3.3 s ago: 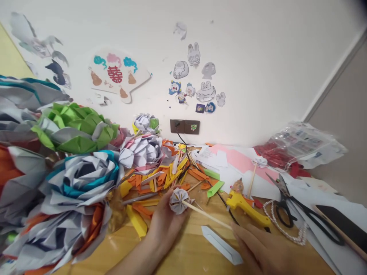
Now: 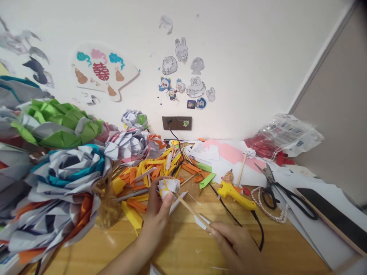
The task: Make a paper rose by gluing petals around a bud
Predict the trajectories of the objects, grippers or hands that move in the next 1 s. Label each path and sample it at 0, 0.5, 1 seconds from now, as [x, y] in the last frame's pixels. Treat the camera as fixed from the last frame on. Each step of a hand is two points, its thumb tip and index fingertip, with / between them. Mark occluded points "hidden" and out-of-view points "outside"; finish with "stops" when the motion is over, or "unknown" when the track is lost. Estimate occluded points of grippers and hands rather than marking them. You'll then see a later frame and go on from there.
white paper rose bud: [169, 189] [170, 187] [178, 197]
wooden stick: [194, 213] [195, 214] [206, 219]
left hand: [169, 189]/[165, 181] [174, 193]/[167, 180] [184, 200]/[175, 188]
right hand: [213, 230]/[211, 246] [210, 228]/[207, 248] [217, 227]/[211, 221]

